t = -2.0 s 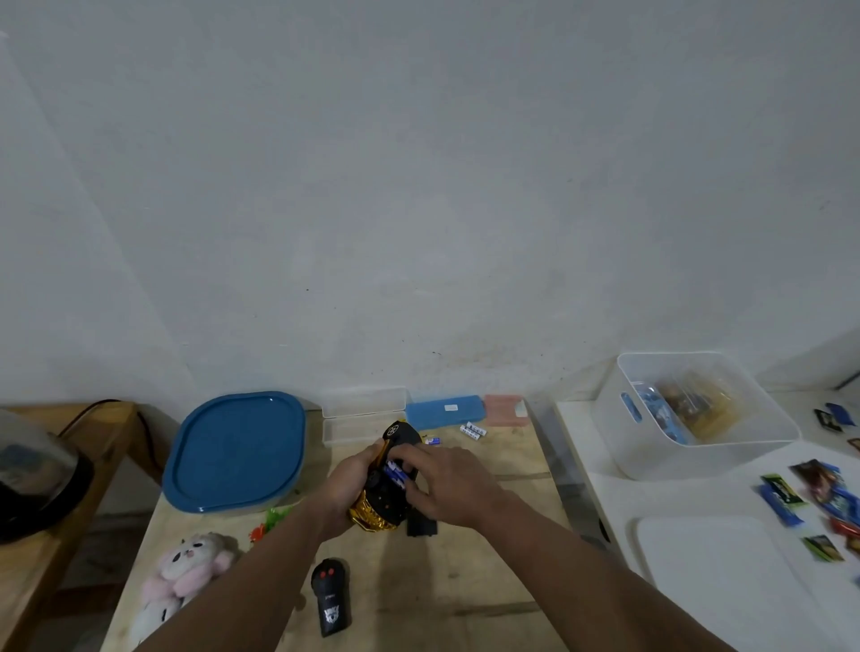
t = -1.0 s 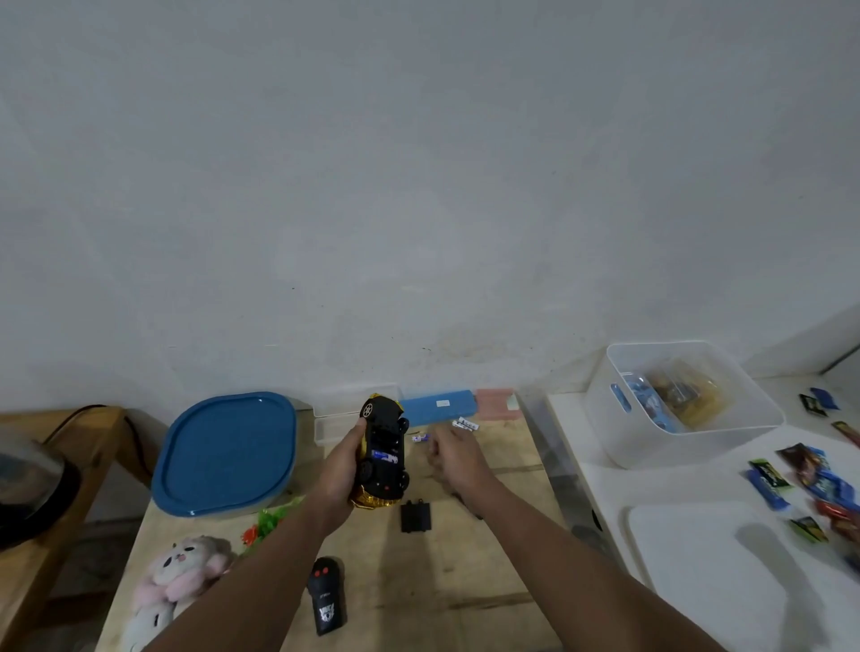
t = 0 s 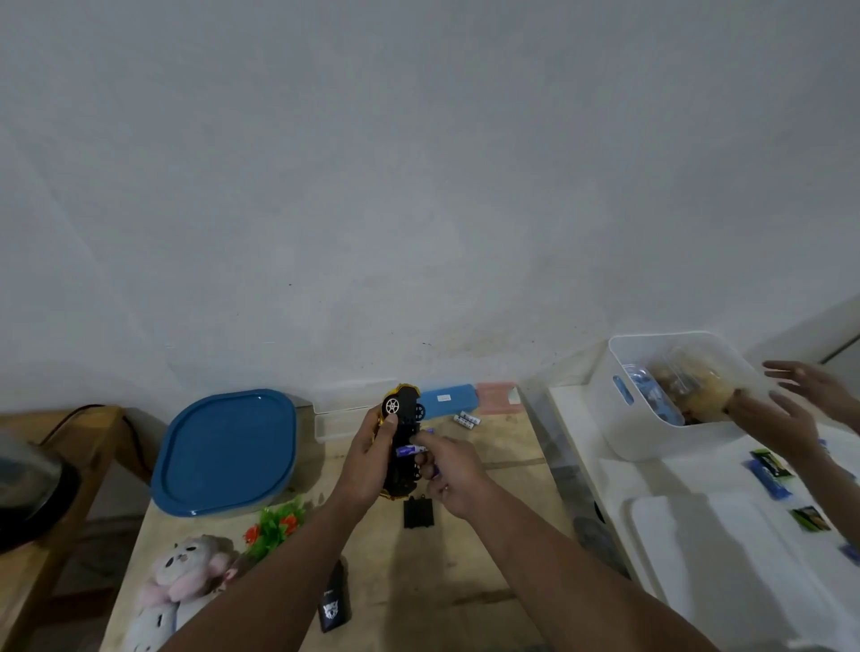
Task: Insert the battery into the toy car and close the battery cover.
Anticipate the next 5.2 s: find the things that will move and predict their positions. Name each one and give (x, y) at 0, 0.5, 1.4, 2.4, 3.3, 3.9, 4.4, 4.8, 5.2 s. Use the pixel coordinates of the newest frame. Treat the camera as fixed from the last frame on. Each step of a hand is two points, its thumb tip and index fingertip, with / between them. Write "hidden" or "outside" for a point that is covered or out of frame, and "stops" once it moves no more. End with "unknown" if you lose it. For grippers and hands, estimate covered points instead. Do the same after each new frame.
black and gold toy car: (399, 441) (388, 451) (380, 489) (369, 478) stops
bunch of blue batteries: (408, 450) (454, 436) (486, 472) hidden (517, 391) (490, 405) (497, 399) stops
left hand: (392, 416)/(405, 409) (391, 426)/(378, 431) (384, 475)/(359, 462) (491, 414)/(486, 398) (496, 405)/(480, 379) (492, 411)/(478, 377) (495, 411)/(483, 379) (493, 412)/(487, 392) (485, 411)/(481, 397)
right hand: (410, 441)/(415, 449) (447, 419)/(443, 422) (479, 454)/(476, 452) (510, 405)/(510, 404) (505, 379)/(511, 386) (493, 402)/(484, 388) (505, 399)/(503, 397) (514, 403)/(509, 395) (508, 413)/(497, 402)

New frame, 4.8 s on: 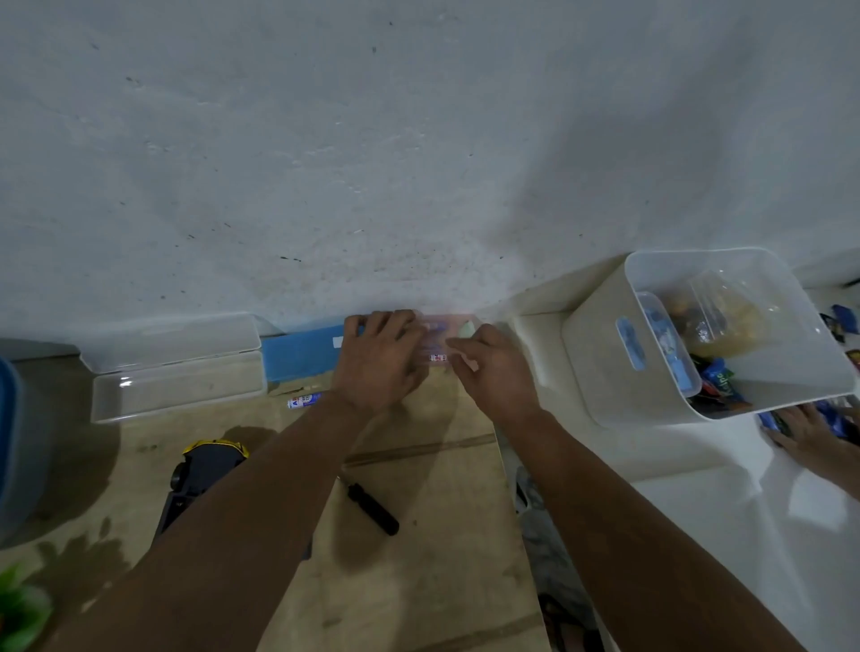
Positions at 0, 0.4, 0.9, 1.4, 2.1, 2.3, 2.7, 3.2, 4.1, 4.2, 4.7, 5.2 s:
black and gold toy car: (202, 481) (202, 481) (202, 481) (202, 481) (218, 502) (186, 494) (97, 497) (88, 464) (218, 450) (227, 450) (254, 445) (236, 465)
blue and white battery: (304, 399) (304, 399) (304, 399) (304, 399) (290, 400) (286, 401) (48, 484) outside (183, 446) (200, 441) (240, 431) (219, 454)
white battery: (372, 384) (372, 384) (372, 384) (372, 384) (372, 384) (372, 384) (372, 384) (372, 384) (372, 384) (372, 384) (368, 399) (364, 432)
left hand: (421, 371)/(415, 336) (410, 367)/(405, 343) (417, 367)/(417, 337) (247, 403)/(243, 368) (227, 525)/(189, 478) (192, 502)/(176, 485) outside/(91, 484) outside/(27, 467) (120, 443)/(197, 430) (150, 435)/(213, 423) (203, 422)/(246, 412) (177, 455)/(226, 428)
right hand: (455, 358)/(450, 344) (446, 371)/(431, 352) (452, 371)/(422, 343) (392, 394)/(379, 377) (311, 426)/(292, 407) (284, 410)/(276, 391) (49, 459)/(73, 431) outside (283, 473)/(273, 448) (350, 454)/(340, 439) (375, 401)/(374, 393) (367, 439)/(369, 427)

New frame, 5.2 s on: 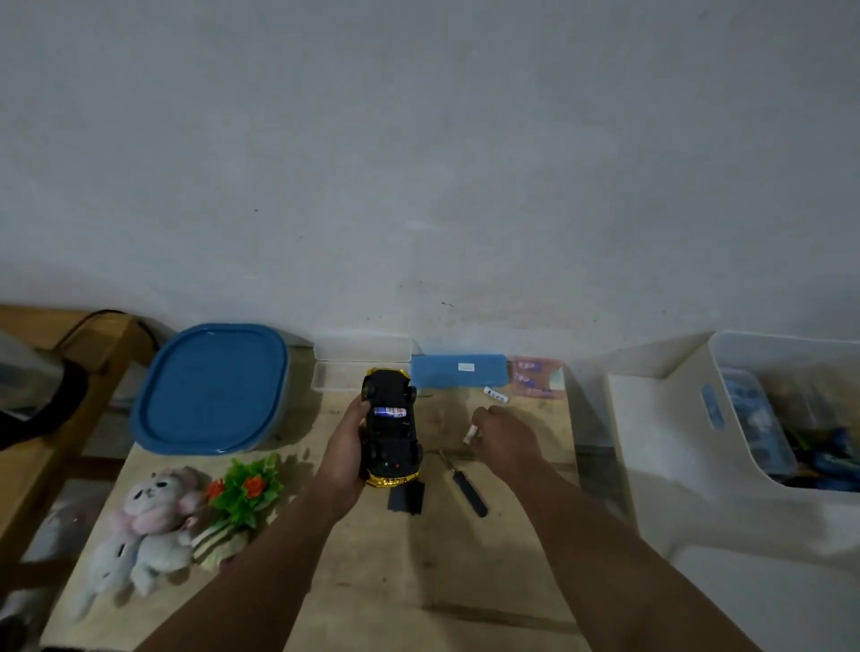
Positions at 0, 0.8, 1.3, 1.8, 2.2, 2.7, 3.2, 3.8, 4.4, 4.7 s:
black and gold toy car: (391, 428) (384, 434) (387, 446) (396, 434) (391, 411) (392, 412) (360, 409) (280, 435) (275, 419) (273, 410)
blue and white battery: (391, 411) (388, 417) (393, 414) (399, 411) (394, 395) (392, 396) (360, 390) (289, 405) (288, 390) (286, 381)
white battery: (472, 433) (407, 395) (402, 398) (398, 402) (394, 404) (396, 406) (364, 402) (287, 418) (291, 404) (289, 394)
white battery: (496, 395) (496, 395) (496, 395) (496, 395) (486, 392) (487, 409) (453, 380) (307, 416) (293, 415) (297, 402)
left hand: (372, 404)/(395, 398) (370, 407)/(395, 409) (375, 411)/(399, 411) (382, 407)/(409, 409) (383, 397)/(395, 394) (384, 405)/(394, 395) (355, 402)/(364, 387) (261, 400)/(313, 406) (249, 388)/(302, 386) (255, 381)/(305, 386)
right hand: (473, 438)/(475, 430) (409, 391)/(401, 370) (392, 434)/(383, 419) (406, 430)/(390, 410) (488, 408)/(486, 390) (487, 408)/(490, 406) (449, 396)/(445, 375) (282, 422)/(296, 417) (262, 434)/(279, 427) (270, 424)/(300, 402)

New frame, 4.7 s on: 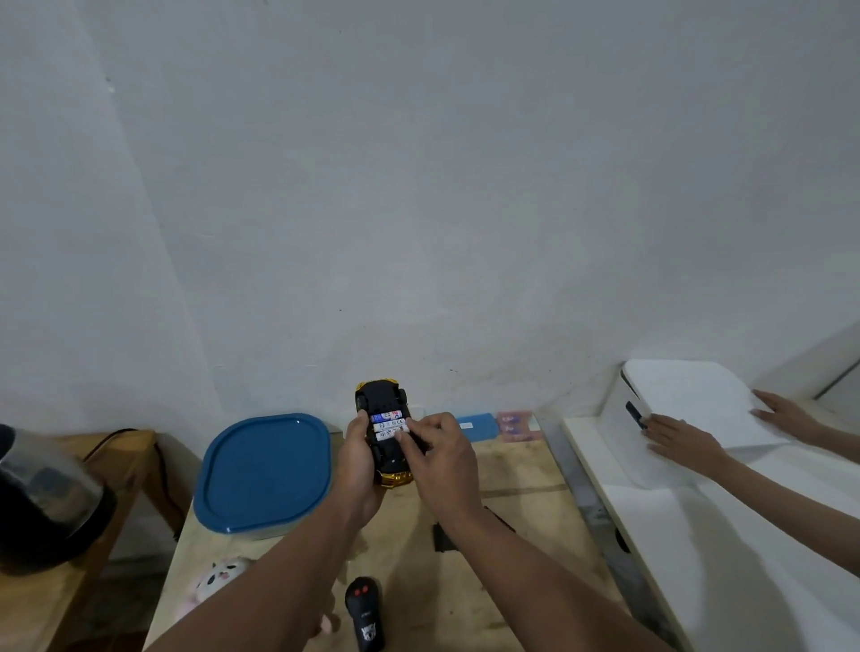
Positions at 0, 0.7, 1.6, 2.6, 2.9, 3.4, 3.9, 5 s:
black and gold toy car: (386, 433) (407, 449) (379, 504) (390, 476) (391, 476) (388, 471) (389, 461) (393, 461)
black battery cover: (442, 538) (442, 538) (445, 535) (394, 466) (395, 465) (391, 465) (391, 452) (393, 457)
blue and white battery: (386, 415) (404, 434) (374, 490) hidden hidden hidden hidden hidden
white battery: (388, 425) (407, 442) (378, 498) hidden hidden hidden hidden hidden
white battery: (390, 434) (411, 449) (389, 496) hidden hidden hidden hidden hidden
left hand: (366, 417)/(398, 418) (387, 430)/(414, 432) (387, 502)/(371, 492) (376, 462)/(401, 462) (373, 463)/(395, 460) (369, 460)/(393, 455) (371, 447)/(397, 446) (374, 445)/(399, 443)
right hand: (401, 430)/(409, 419) (460, 436)/(450, 428) (451, 529)/(453, 521) (408, 451)/(409, 449) (406, 445)/(408, 444) (402, 442)/(402, 442) (411, 432)/(408, 436) (409, 435)/(407, 439)

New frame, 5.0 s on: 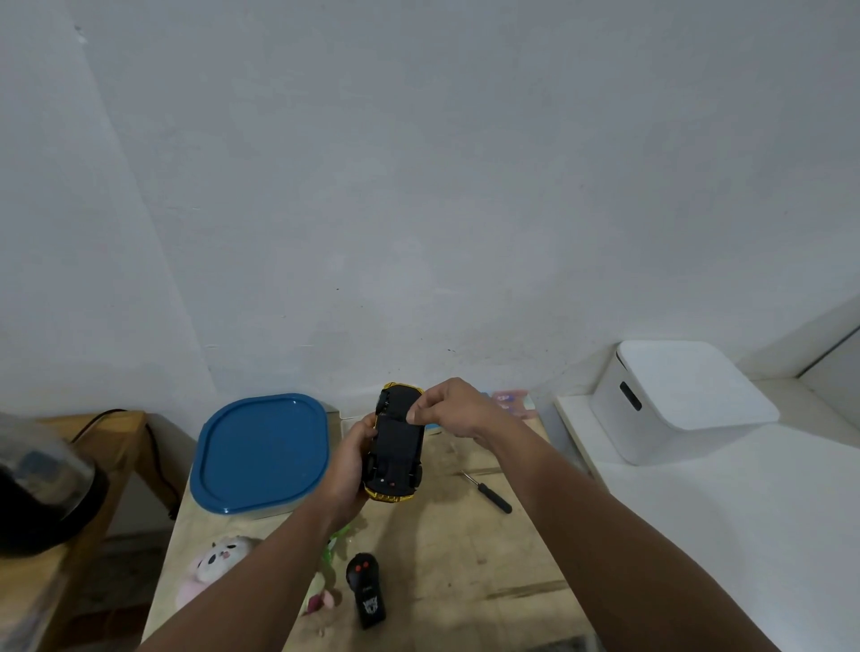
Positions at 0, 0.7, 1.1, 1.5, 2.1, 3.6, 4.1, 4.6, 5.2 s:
black and gold toy car: (395, 442) (394, 437) (396, 435) (397, 435) (396, 440) (426, 459) (443, 460) (434, 462) (421, 440)
black battery cover: (396, 438) (397, 432) (398, 429) (400, 431) (400, 434) (430, 454) (443, 459) (434, 460) (422, 438)
black-handled screwdriver: (490, 495) (490, 495) (490, 495) (490, 495) (490, 495) (490, 495) (490, 495) (486, 488) (479, 407)
left hand: (376, 427)/(401, 424) (376, 427)/(400, 422) (377, 424)/(403, 420) (379, 420)/(403, 419) (378, 424)/(404, 422) (430, 432)/(429, 433) (452, 458)/(437, 440) (442, 466)/(426, 440) (422, 420)/(415, 411)
right hand: (413, 417)/(410, 420) (415, 410)/(412, 415) (416, 409)/(414, 412) (421, 412)/(419, 416) (417, 413)/(415, 415) (437, 440)/(447, 430) (476, 421)/(478, 425) (490, 497)/(486, 485) (486, 417)/(472, 407)

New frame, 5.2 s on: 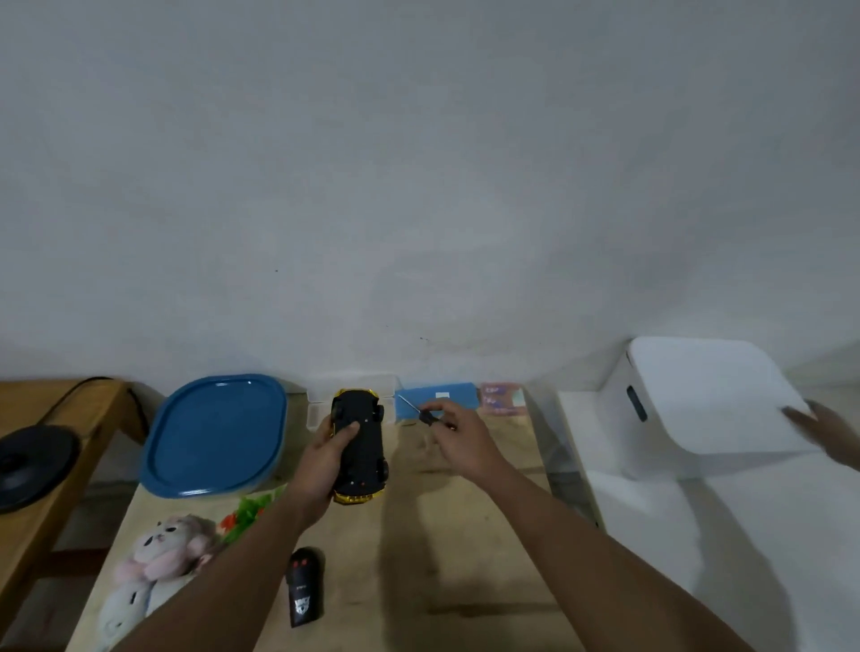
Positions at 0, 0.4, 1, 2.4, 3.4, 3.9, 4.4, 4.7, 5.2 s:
black-handled screwdriver: (426, 415) (403, 425) (403, 431) (409, 425) (408, 428) (406, 421) (399, 424) (399, 426) (381, 425)
left hand: (359, 426)/(358, 412) (354, 408)/(360, 399) (348, 410)/(353, 398) (353, 406)/(358, 395) (354, 412)/(355, 394) (356, 417)/(353, 387) (353, 419)/(350, 393) (350, 419)/(352, 396) (345, 421)/(342, 401)
right hand: (436, 426)/(421, 413) (396, 429)/(390, 419) (398, 435)/(391, 424) (404, 430)/(396, 419) (406, 433)/(397, 417) (400, 422)/(393, 419) (394, 419)/(406, 428) (391, 423)/(406, 426) (376, 410)/(399, 424)

